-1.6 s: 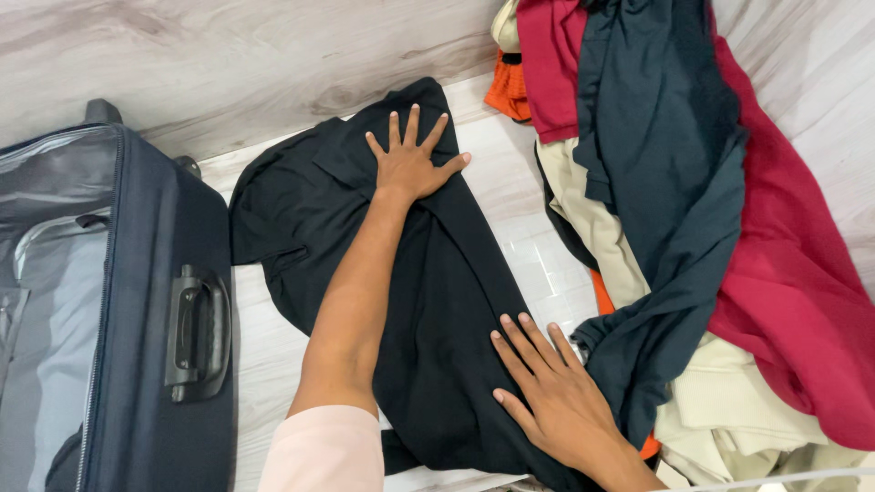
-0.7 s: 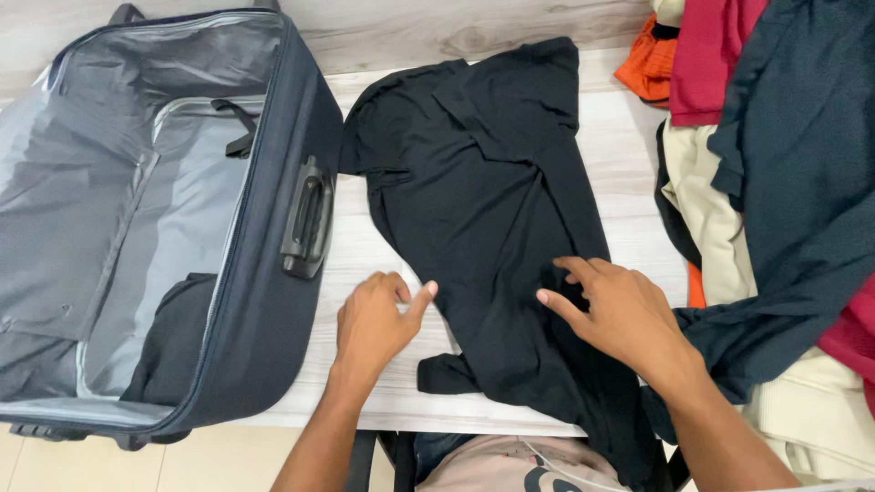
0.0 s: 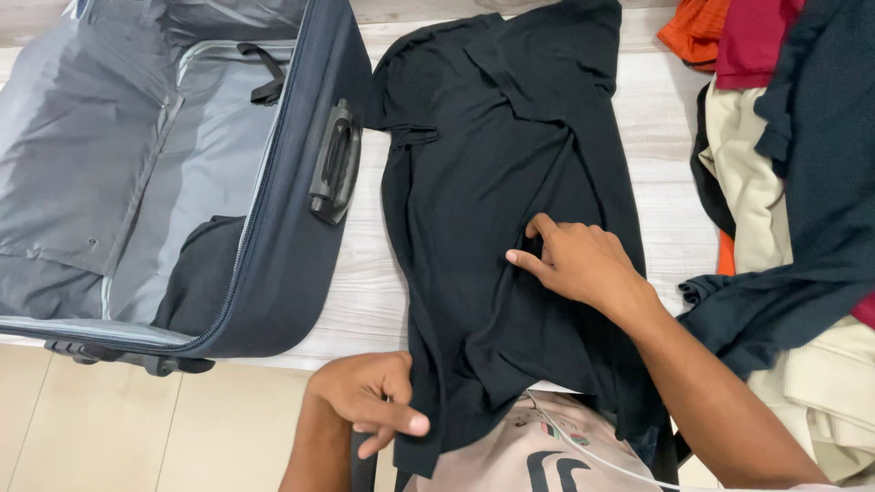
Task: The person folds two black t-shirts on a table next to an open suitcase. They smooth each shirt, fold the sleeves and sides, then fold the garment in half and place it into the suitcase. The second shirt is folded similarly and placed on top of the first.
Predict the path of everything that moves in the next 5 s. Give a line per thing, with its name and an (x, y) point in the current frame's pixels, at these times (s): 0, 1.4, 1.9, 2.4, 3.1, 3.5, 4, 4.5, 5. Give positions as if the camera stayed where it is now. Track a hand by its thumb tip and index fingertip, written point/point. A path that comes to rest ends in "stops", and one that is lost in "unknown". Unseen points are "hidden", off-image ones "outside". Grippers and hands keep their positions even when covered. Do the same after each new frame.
black t-shirt with white rooster print: (503, 219) (525, 218) (532, 206) (532, 208) (547, 212) (554, 215) (555, 217) (574, 221) (569, 222)
left hand: (419, 422)/(361, 434) (473, 210)/(441, 175) (467, 131)/(419, 99) (390, 53)/(387, 58) (490, 136)/(462, 84) (456, 251)/(425, 234) (436, 306)/(416, 287) (497, 405)/(493, 387) (471, 246)/(459, 256)
right hand: (511, 257)/(537, 239) (576, 106)/(589, 74) (577, 109)/(591, 66) (582, 116)/(604, 72) (585, 118)/(605, 77) (533, 142)/(542, 102) (533, 94)/(534, 84) (544, 86)/(543, 78) (599, 81)/(606, 82)

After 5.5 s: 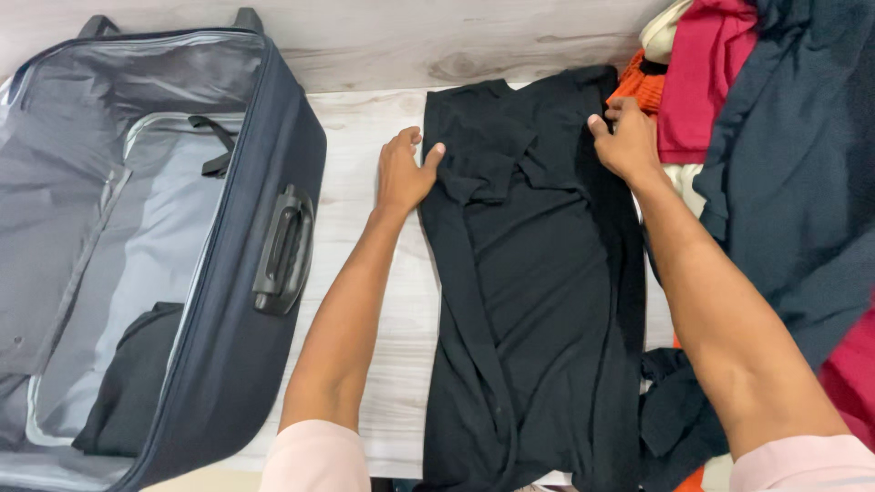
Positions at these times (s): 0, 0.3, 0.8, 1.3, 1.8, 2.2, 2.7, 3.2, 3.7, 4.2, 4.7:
black t-shirt with white rooster print: (533, 273) (533, 270) (522, 238) (519, 178) (507, 250) (514, 296) (513, 302) (513, 347) (509, 293) stops
left hand: (446, 150)/(413, 128) (487, 141)/(436, 112) (448, 5)/(424, 21) (456, 16)/(432, 4) (431, 265)/(424, 236) (411, 436)/(422, 403) (374, 348)/(432, 308) (456, 376)/(454, 352) (426, 232)/(399, 220) (434, 205)/(403, 176) (416, 174)/(410, 180)
right hand: (593, 120)/(614, 102) (558, 131)/(603, 89) (594, 21)/outside (624, 41)/(631, 23) (590, 243)/(586, 214) (661, 419)/(599, 379) (632, 351)/(540, 320) (591, 353)/(563, 329) (595, 223)/(607, 223) (565, 213)/(591, 172) (593, 183)/(599, 180)

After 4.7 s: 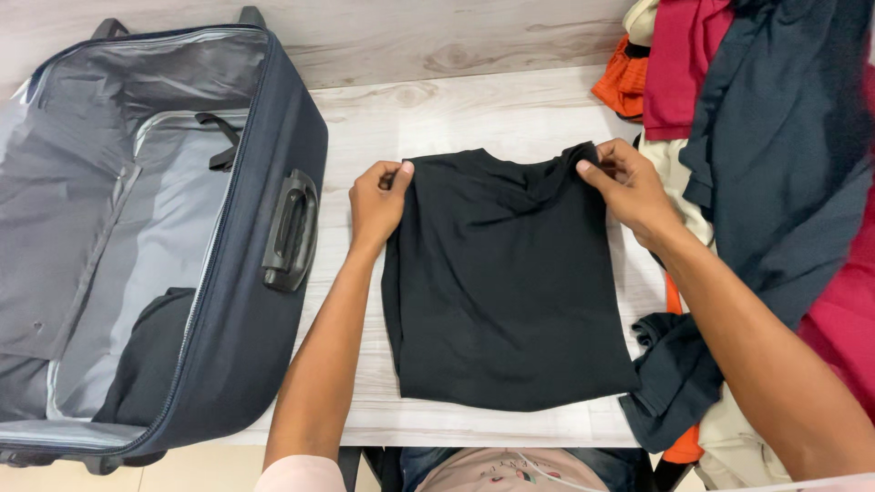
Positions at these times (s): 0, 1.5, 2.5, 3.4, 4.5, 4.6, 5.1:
black t-shirt with white rooster print: (506, 277) (496, 224) (492, 255) (473, 281) (483, 295) (484, 310) (481, 309)
left hand: (409, 166)/(405, 172) (435, 154)/(431, 151) (361, 247)/(385, 213) (411, 222)/(428, 205) (385, 203)/(352, 170) (390, 208)/(348, 182) (413, 219)/(376, 198)
right hand: (580, 166)/(586, 164) (560, 137)/(562, 113) (529, 299)/(525, 278) (527, 430)/(516, 424) (558, 327)/(600, 307) (557, 330)/(597, 328) (538, 231)/(561, 201)

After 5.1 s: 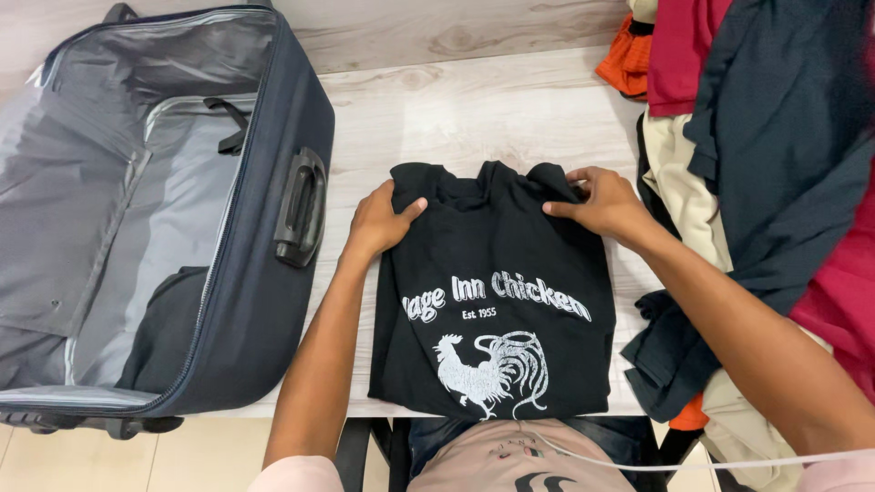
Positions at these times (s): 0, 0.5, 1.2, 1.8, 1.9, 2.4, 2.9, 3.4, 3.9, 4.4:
black t-shirt with white rooster print: (492, 290) (501, 99) (512, 226) (512, 218) (513, 206) (513, 216) (509, 244) (522, 247) (582, 116) (528, 244)
left hand: (426, 201)/(390, 181) (383, 69)/(380, 51) (424, 327)/(450, 292) (399, 196)/(408, 206) (405, 192)/(410, 201) (444, 243)/(388, 210) (426, 203)/(395, 198) (473, 172)/(448, 170) (504, 151)/(484, 115) (470, 298)/(507, 264)
right hand: (549, 212)/(572, 184) (658, 37)/(666, 2) (649, 285)/(576, 266) (619, 187)/(612, 183) (601, 182)/(614, 177) (561, 191)/(577, 139) (549, 230)/(569, 210) (501, 188)/(530, 164) (575, 138)/(575, 92) (599, 278)/(550, 278)

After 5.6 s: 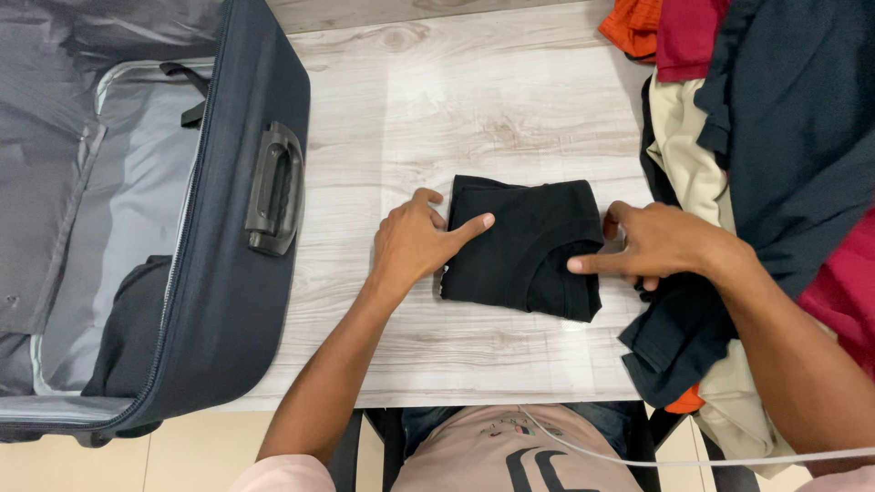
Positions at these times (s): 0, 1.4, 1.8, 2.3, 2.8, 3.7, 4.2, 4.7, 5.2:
black t-shirt with white rooster print: (521, 246) (524, 223) (512, 235) (505, 233) (511, 244) (452, 204) (74, 263) outside (77, 328)
left hand: (490, 222)/(441, 208) (491, 250)/(472, 279) (501, 256)/(465, 277) (511, 247)/(465, 178) (506, 254)/(455, 199) (429, 244)/(412, 216) outside outside (56, 325)/(6, 314)
right hand: (576, 273)/(622, 239) (588, 178)/(610, 167) (520, 281)/(518, 203) (498, 286)/(511, 207) (519, 257)/(543, 218) (478, 239)/(482, 235) (100, 222)/(99, 158) outside/(8, 180) (120, 326)/(116, 307)

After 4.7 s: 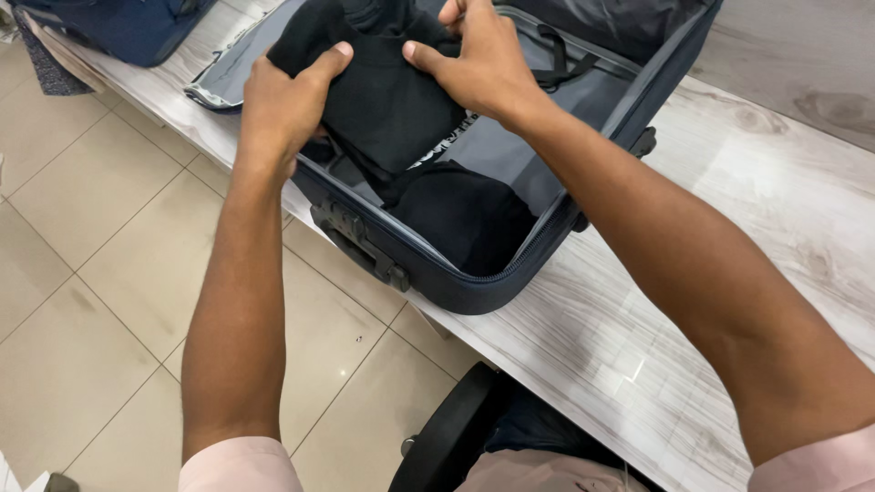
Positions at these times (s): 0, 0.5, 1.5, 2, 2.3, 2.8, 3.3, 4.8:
black t-shirt with white rooster print: (380, 89) (379, 157) (381, 137) stops
dark navy polo shirt: hidden hidden outside outside outside outside (823, 300) outside
left hand: (344, 52)/(332, 62) (386, 147)/(361, 116) (717, 240)/(704, 189) (807, 314)/(782, 259) (751, 177)/(735, 207) (772, 109)/(791, 94) (698, 172)/(726, 172) (794, 242)/(771, 185)
right hand: (416, 54)/(453, 29) (408, 176)/(406, 160) outside outside (746, 309)/(775, 248) outside (779, 287)/(807, 249) (872, 267)/(857, 243)

